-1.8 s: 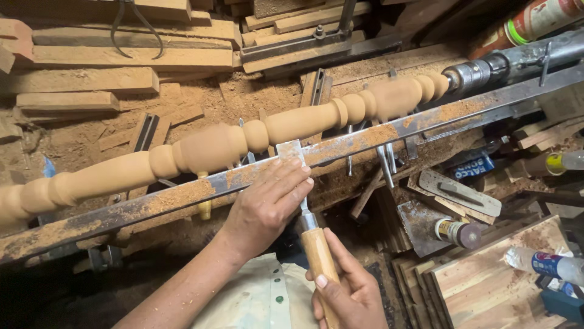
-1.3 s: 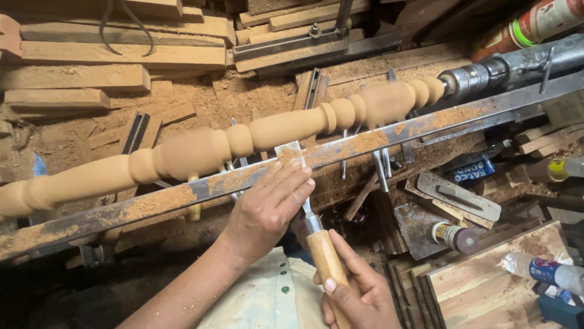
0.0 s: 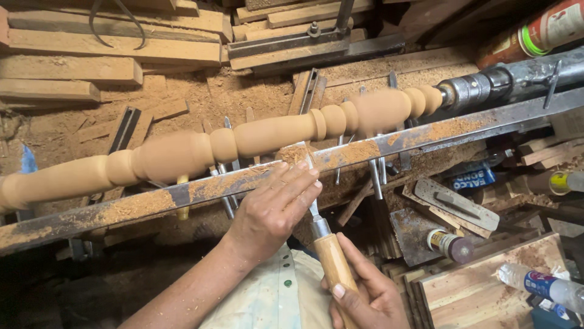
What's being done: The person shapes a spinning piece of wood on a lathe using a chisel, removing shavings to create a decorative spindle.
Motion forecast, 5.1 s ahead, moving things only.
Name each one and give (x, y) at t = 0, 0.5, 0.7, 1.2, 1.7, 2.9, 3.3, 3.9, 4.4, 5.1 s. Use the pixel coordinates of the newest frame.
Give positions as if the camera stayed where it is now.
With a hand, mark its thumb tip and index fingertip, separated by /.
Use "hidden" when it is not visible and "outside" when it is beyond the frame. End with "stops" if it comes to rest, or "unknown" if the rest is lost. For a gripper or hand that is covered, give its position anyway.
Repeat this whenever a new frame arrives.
wide flat chisel with wooden handle: (322, 231) (325, 217) (328, 211) (324, 209) (317, 217) (327, 214) (321, 204) (325, 190) (324, 181) (320, 168)
left hand: (299, 200)/(316, 182) (301, 189)/(316, 171) (304, 182)/(319, 163) (300, 178)/(316, 161) (295, 187)/(305, 170) (308, 183)/(320, 166) (300, 174)/(314, 160) (303, 159)/(316, 142) (302, 145)/(315, 131) (297, 135)/(310, 119)
right hand: (338, 289)/(339, 235) (342, 276)/(343, 226) (345, 270)/(345, 220) (342, 267)/(343, 218) (335, 274)/(336, 228) (343, 270)/(342, 224) (336, 262)/(338, 217) (340, 249)/(341, 203) (340, 238)/(341, 195) (338, 223)/(339, 181)

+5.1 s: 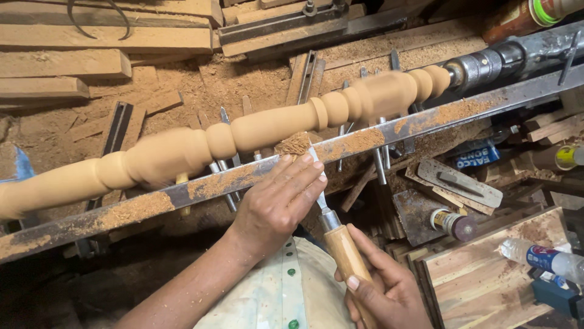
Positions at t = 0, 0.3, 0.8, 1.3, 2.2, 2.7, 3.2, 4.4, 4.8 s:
wide flat chisel with wooden handle: (332, 225) (333, 225) (344, 229) (347, 231) (354, 241) (351, 242) (345, 237) (327, 233) (327, 238)
left hand: (307, 195)/(321, 179) (306, 193)/(321, 179) (320, 204)/(334, 185) (322, 211)/(336, 192) (336, 215)/(345, 200) (332, 217)/(343, 200) (327, 207)/(338, 195) (307, 203)/(319, 189) (306, 209)/(317, 197)
right hand: (352, 281)/(351, 228) (353, 281)/(351, 228) (367, 290)/(364, 238) (368, 284)/(364, 234) (375, 295)/(370, 240) (370, 296)/(366, 243) (364, 292)/(362, 239) (343, 287)/(344, 236) (343, 293)/(346, 241)

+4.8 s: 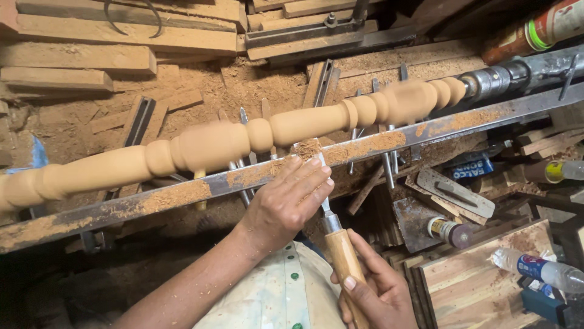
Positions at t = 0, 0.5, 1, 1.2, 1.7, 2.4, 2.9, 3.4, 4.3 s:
wide flat chisel with wooden handle: (333, 227) (325, 234) (317, 239) (316, 241) (334, 248) (298, 251) (262, 262) (293, 266) (300, 269)
left hand: (315, 196)/(327, 184) (305, 202)/(319, 190) (295, 209)/(308, 196) (294, 210)/(306, 197) (300, 230)/(317, 214) (305, 238)/(306, 210) (306, 263)/(305, 226) (280, 246)/(301, 233) (272, 239)/(296, 228)
right hand: (348, 282)/(350, 233) (342, 289)/(344, 239) (335, 295)/(337, 243) (333, 297)/(335, 243) (356, 297)/(349, 249) (292, 304)/(314, 250) (241, 303)/(282, 254) (288, 327)/(309, 274) (314, 325)/(323, 274)

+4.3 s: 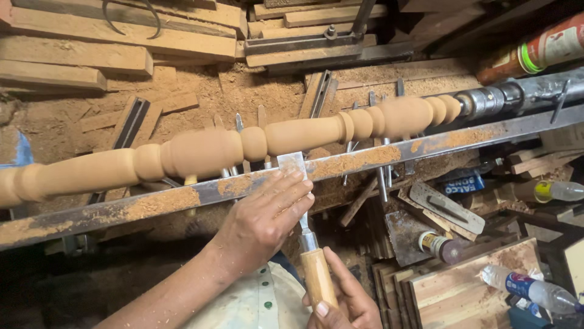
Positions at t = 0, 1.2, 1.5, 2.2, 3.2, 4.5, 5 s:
wide flat chisel with wooden handle: (309, 243) (323, 244) (322, 245) (327, 278) (237, 195) (222, 193) (229, 192)
left hand: (284, 209)/(309, 197) (299, 215)/(312, 199) (296, 215)/(313, 197) (311, 259)/(322, 243) (165, 285)/(167, 286) (158, 276)/(165, 269) (167, 266)/(163, 262)
right hand: (321, 301)/(328, 255) (340, 304)/(342, 251) (337, 308)/(337, 253) (338, 296)/(331, 255) (250, 176)/(258, 166) (239, 165)/(244, 159) (256, 170)/(257, 159)

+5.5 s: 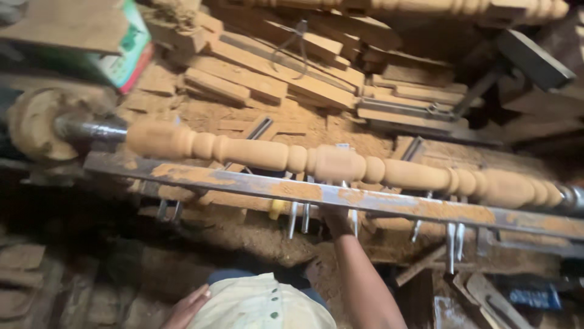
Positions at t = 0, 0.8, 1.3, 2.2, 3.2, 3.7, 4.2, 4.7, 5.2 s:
narrow pointed steel chisel: hidden (254, 245) (264, 237) (273, 258) (264, 258) (256, 256) (266, 251) (274, 254) (279, 243)
left hand: (229, 266)/(227, 254) (240, 244)/(262, 227) (260, 229)/(276, 213) (272, 244)/(285, 232) (261, 243)/(272, 232) (253, 244)/(266, 233) (263, 237)/(275, 226) (270, 240)/(282, 230) (276, 229)/(288, 220)
right hand: (317, 176)/(321, 167) (265, 281)/(278, 250) (261, 269)/(281, 237) (268, 290)/(290, 257) (258, 290)/(278, 256) (252, 288)/(273, 253) (261, 281)/(281, 248) (267, 290)/(289, 253) (271, 275)/(292, 244)

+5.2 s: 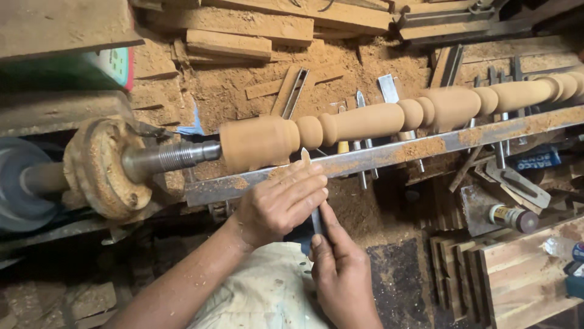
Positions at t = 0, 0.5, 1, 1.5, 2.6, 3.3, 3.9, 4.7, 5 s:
narrow pointed steel chisel: (315, 211) (313, 219) (311, 208) (304, 190) (295, 196) (294, 206) (294, 213) (292, 207) (301, 206)
left hand: (312, 201)/(321, 189) (311, 207)/(319, 196) (311, 200)/(317, 186) (313, 181)/(313, 175) (291, 184)/(299, 174) (291, 194)/(298, 182) (292, 203)/(299, 191) (289, 198)/(296, 187) (295, 197)/(303, 184)
right hand: (315, 242)/(323, 205) (314, 249)/(322, 208) (317, 244)/(322, 207) (288, 178)/(291, 147) (295, 221)/(303, 182) (296, 232)/(303, 193) (297, 240)/(303, 202) (293, 235)/(300, 197) (301, 230)/(306, 195)

